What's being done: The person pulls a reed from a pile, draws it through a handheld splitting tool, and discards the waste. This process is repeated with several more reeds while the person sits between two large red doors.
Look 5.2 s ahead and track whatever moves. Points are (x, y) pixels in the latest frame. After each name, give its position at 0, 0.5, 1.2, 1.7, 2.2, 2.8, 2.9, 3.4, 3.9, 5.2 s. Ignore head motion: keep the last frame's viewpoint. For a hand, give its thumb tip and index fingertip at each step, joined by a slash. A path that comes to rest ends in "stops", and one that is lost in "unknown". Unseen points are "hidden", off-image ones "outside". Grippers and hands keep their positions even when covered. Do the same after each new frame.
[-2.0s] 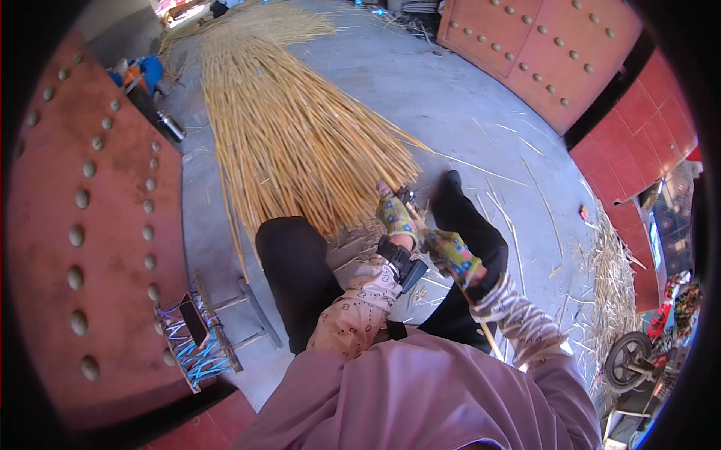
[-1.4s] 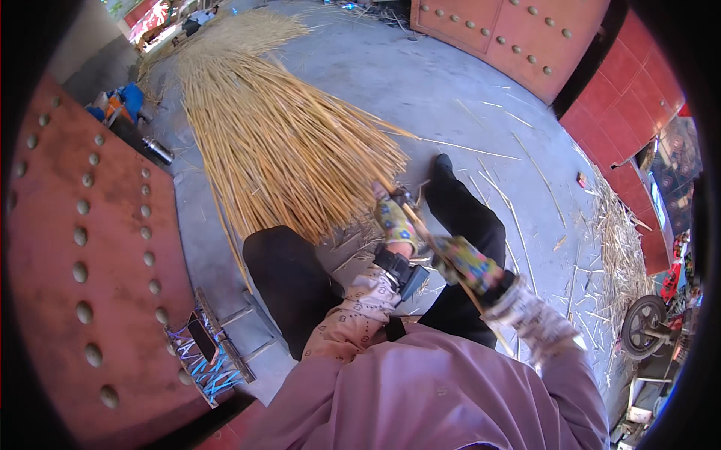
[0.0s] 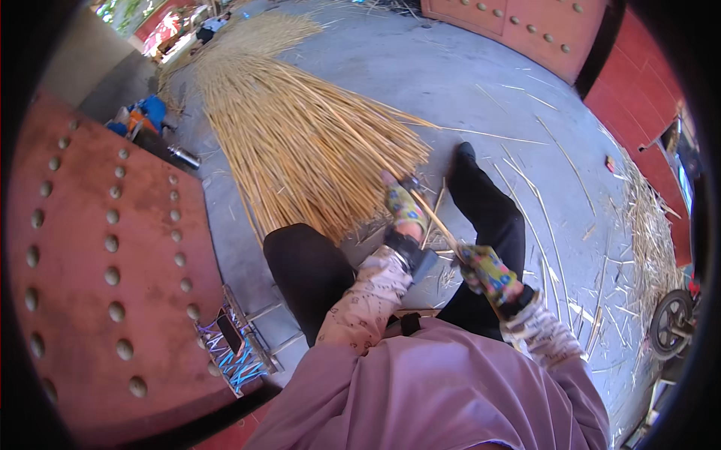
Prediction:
wooden reed splitting tool: (408, 184) (424, 197) (264, 167) (258, 186) (241, 200) (254, 209) (265, 205) (335, 217) (357, 223) (370, 229)
long dry reed: (417, 198) (457, 219) (542, 265) (335, 109) (335, 109) (335, 109) (335, 109) (335, 109) (335, 109) (551, 364)
long dry reed: hidden hidden hidden hidden hidden hidden (298, 148) (306, 160) (327, 154) (327, 154)
left hand: (381, 172)/(402, 179) (397, 180)/(421, 194) (247, 165)/(260, 166) (233, 176)/(263, 177) (222, 195)/(246, 185) (233, 201)/(262, 196) (244, 194)/(271, 195) (319, 195)/(338, 196) (349, 201)/(364, 204) (361, 205)/(384, 217)
right hand: (474, 258)/(462, 263) (478, 262)/(463, 258) (559, 326)/(552, 325) (380, 204)/(365, 202) (454, 133)/(451, 141) (371, 211)/(370, 200) (365, 207)/(360, 197) (387, 250)/(389, 240) (465, 234)/(482, 209) (512, 330)/(502, 325)

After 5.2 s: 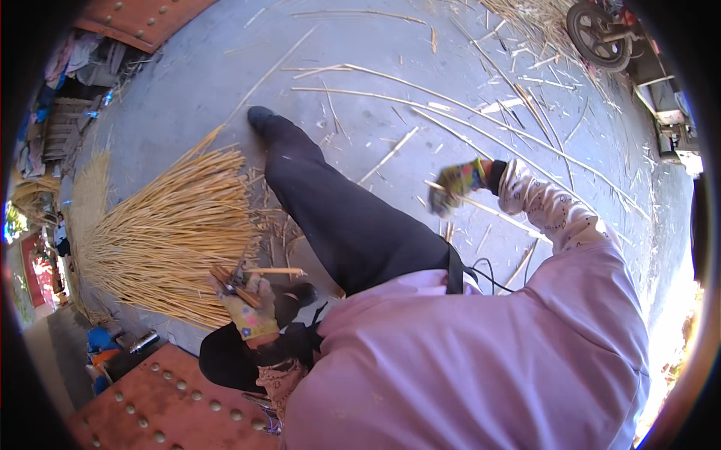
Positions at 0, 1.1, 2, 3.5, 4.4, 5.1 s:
wooden reed splitting tool: (235, 286) (244, 279) (230, 288) (235, 323) (242, 308) (260, 337)
long dry reed: (507, 218) (571, 270) (532, 267) hidden hidden hidden
left hand: (211, 281)/(233, 266) (219, 270)/(243, 261) (205, 282)/(226, 268) (210, 317)/(227, 299) (210, 308)/(232, 296) (232, 339)/(255, 320)
right hand: (443, 211)/(433, 210) (546, 267)/(542, 266) (483, 240)/(486, 238) (468, 300)/(471, 300) (224, 247)/(222, 248) (172, 278)/(177, 292)

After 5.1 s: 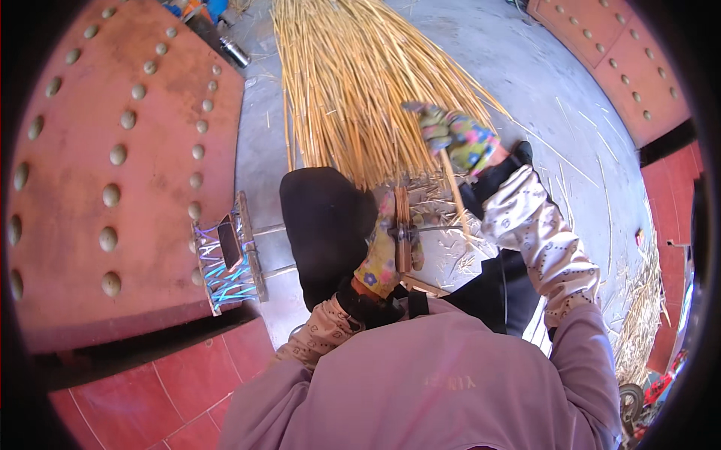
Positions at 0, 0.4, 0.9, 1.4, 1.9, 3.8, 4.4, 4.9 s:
wooden reed splitting tool: (403, 231) (417, 255) (386, 246) (385, 202) (495, 122) (514, 154) (535, 184) (427, 85)
long dry reed: (411, 84) (401, 85) (377, 122) (371, 127) (444, 32) (508, 140) (543, 206) (566, 293)
left hand: (390, 196)/(418, 220) (406, 216)/(422, 236) (366, 211)/(387, 237) (370, 183)/(391, 199) (469, 94)/(490, 112) (503, 133)/(516, 144) (521, 156)/(530, 164) (395, 65)/(419, 68)
right hand: (434, 107)/(406, 107) (403, 98)/(383, 102) (375, 127)/(360, 138) (385, 144)/(367, 147) (513, 204)/(505, 184) (548, 257)/(550, 245) (545, 245)/(545, 237) (560, 348)/(562, 344)

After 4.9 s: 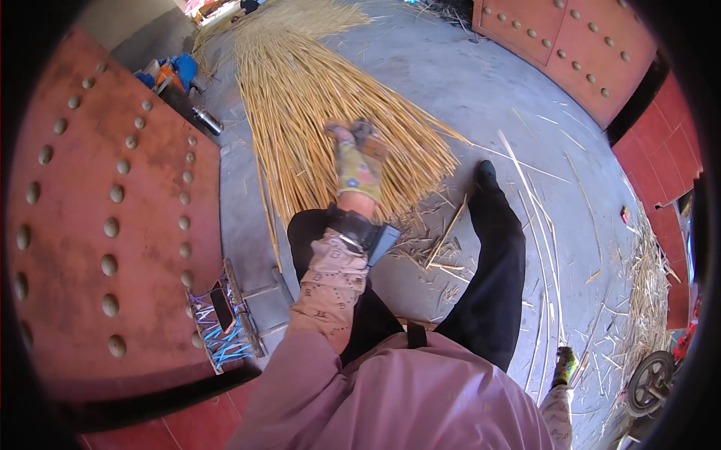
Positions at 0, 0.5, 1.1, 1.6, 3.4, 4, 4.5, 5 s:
wooden reed splitting tool: (365, 138) (315, 145) (309, 161) (388, 212) (402, 272) (419, 267) (415, 232) (416, 163)
long dry reed: (557, 292) (538, 253) (538, 253) (538, 253) hidden hidden hidden hidden
long dry reed: hidden hidden (322, 140) (385, 93) (525, 96) (473, 80) (459, 54) (351, 73)
left hand: (332, 127)/(356, 123) (283, 147)/(299, 144) (298, 155)/(316, 157) (373, 182)/(390, 175) (399, 248)/(412, 251) (415, 240)/(423, 262) (407, 199)/(419, 225) (395, 138)/(409, 137)
right hand: (564, 346)/(565, 341) (413, 204)/(404, 189) (385, 226)/(382, 224) (426, 250)/(412, 241) (516, 105)/(498, 103) (467, 146)/(459, 156) (448, 110)/(429, 116) (449, 204)/(440, 201)

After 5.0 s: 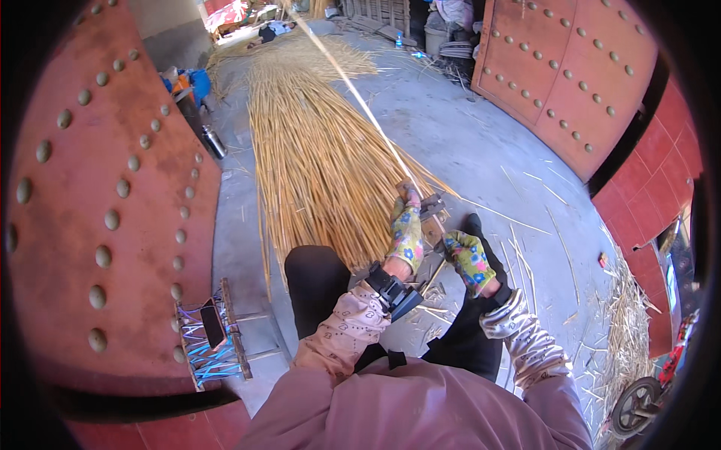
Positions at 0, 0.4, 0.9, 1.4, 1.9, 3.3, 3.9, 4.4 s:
wooden reed splitting tool: (426, 210) (380, 186) (390, 200) (441, 225) (339, 182) (384, 222) (474, 257) (441, 270)
long dry reed: (375, 124) (394, 198) (425, 234) (481, 278) (550, 334) hidden hidden hidden
long dry reed: hidden hidden hidden hidden hidden (367, 175) (459, 226) (503, 227)
left hand: (412, 187)/(422, 188) (351, 171)/(372, 172) (363, 185)/(383, 187) (415, 204)/(435, 210) (306, 174)/(324, 173) (375, 203)/(386, 201) (474, 232)/(481, 243) (439, 241)/(449, 255)
right hand: (450, 248)/(442, 245) (528, 326)/(528, 326) (494, 298)/(491, 298) (486, 286)/(482, 288) (547, 321)/(553, 308) (447, 321)/(439, 323) (503, 355)/(499, 350) (513, 285)/(508, 279)

